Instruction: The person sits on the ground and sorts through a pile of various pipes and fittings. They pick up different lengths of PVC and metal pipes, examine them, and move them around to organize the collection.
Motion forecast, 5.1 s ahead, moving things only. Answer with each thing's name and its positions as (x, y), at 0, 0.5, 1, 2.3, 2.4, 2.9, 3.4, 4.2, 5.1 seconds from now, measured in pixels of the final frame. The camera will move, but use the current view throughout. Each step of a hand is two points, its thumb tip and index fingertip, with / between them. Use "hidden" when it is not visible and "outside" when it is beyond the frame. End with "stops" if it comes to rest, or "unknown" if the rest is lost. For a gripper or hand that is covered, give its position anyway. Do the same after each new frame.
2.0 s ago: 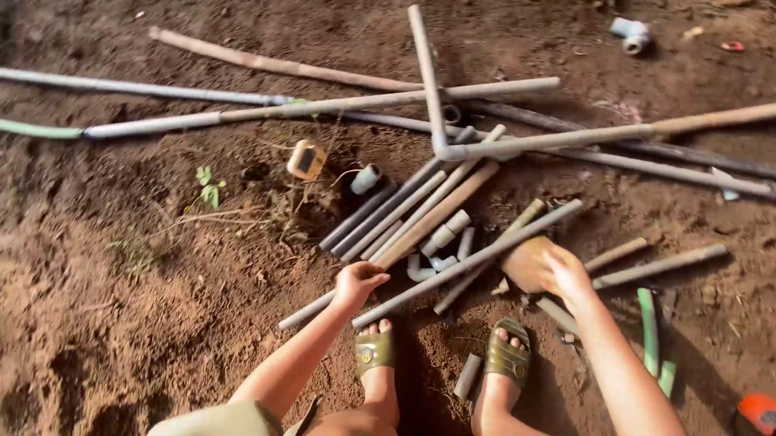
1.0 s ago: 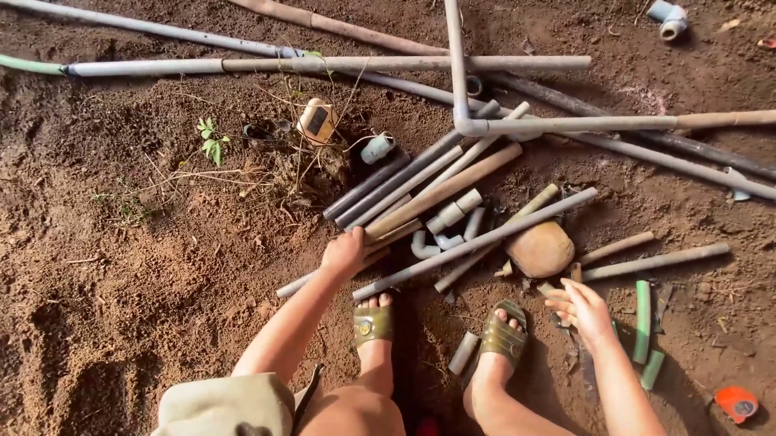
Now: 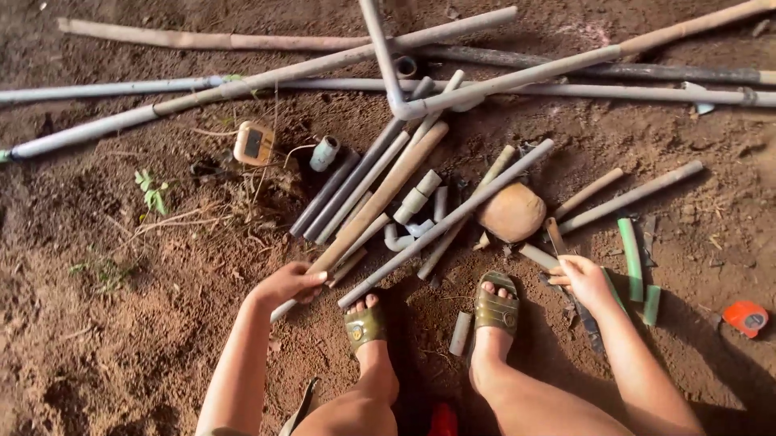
long gray PVC pipe: (446, 223) (446, 223) (446, 223) (438, 232) (438, 235) (451, 226) (465, 214) (429, 260) (432, 280)
long green pipe: (650, 366) (650, 366) (650, 366) (732, 284) (756, 282) (763, 284) (764, 270) (775, 263) (740, 281)
thick brown pipe: (378, 200) (382, 193) (396, 204) stops
left hand: (326, 280)/(324, 287) (326, 260)/(319, 265) (386, 247)/(386, 251) (389, 277)/(384, 265) (390, 277)/(383, 267) (394, 281)/(389, 266) (419, 262)/(402, 268) (366, 282)/(360, 281) (364, 291)/(356, 288)
right hand: (564, 260)/(560, 256) (576, 278)/(576, 279) (597, 326)/(603, 327) (761, 278)/(750, 274) outside/(775, 273) outside/(775, 279) outside outside outside

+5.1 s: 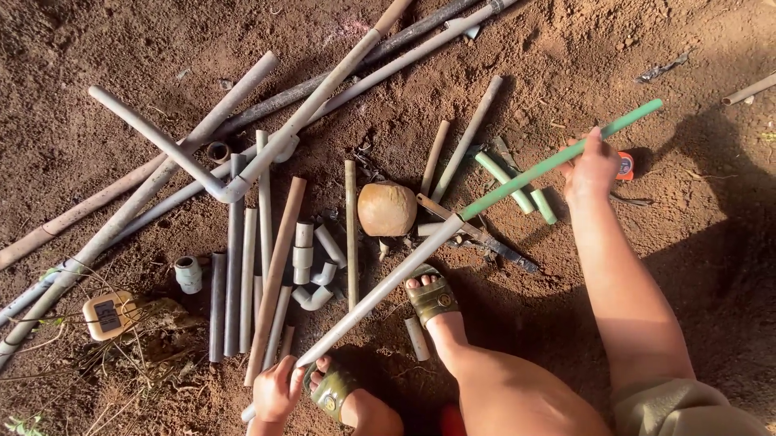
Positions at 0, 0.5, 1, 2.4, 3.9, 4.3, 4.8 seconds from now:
long gray PVC pipe: (353, 316) (336, 321) (335, 322) (339, 331) (204, 270) (195, 276) (193, 279)
long green pipe: (563, 157) (576, 141) (568, 142) (574, 148) (103, 57) (96, 106) (74, 132)
left hand: (301, 369)/(298, 368) (288, 369)/(281, 370) (284, 371)/(276, 372) (295, 379)/(277, 384) (244, 334)/(255, 353) (225, 312)/(248, 326) (228, 298)/(252, 313)
right hand: (599, 127)/(583, 135) (603, 117)/(588, 114) (600, 110)/(583, 112) (585, 121)/(580, 128) (497, 202)/(495, 200) (496, 200)/(497, 209) (491, 219)/(497, 207)

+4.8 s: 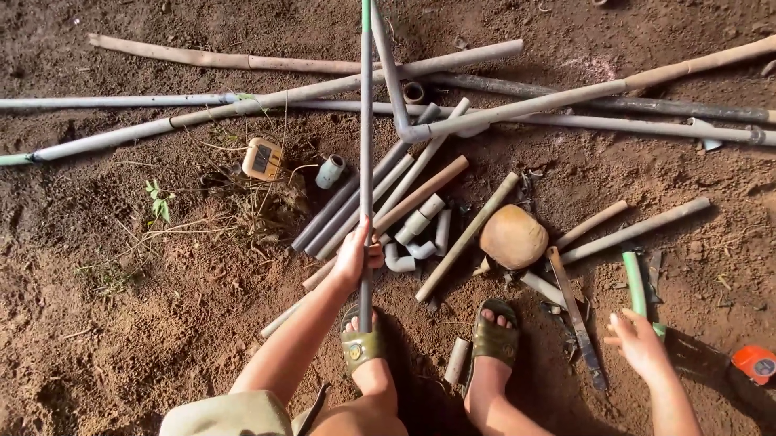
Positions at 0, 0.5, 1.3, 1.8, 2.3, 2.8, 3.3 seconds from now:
long gray PVC pipe: (366, 184) (361, 169) (358, 178) (354, 187) (359, 184) stops
long green pipe: (366, 12) (365, 19) (362, 28) (366, 12) outside stops
left hand: (368, 217)/(373, 240) (368, 206)/(373, 228) (372, 220)/(363, 235) (358, 240)/(352, 245) (334, 242)/(335, 247) (403, 254)/(396, 266) (426, 280)/(413, 277)
right hand: (611, 317)/(618, 310) (600, 322)/(611, 311) (596, 323)/(611, 314) (591, 334)/(607, 321) (575, 341)/(589, 333) (583, 356)/(593, 358) (586, 359)/(594, 354)

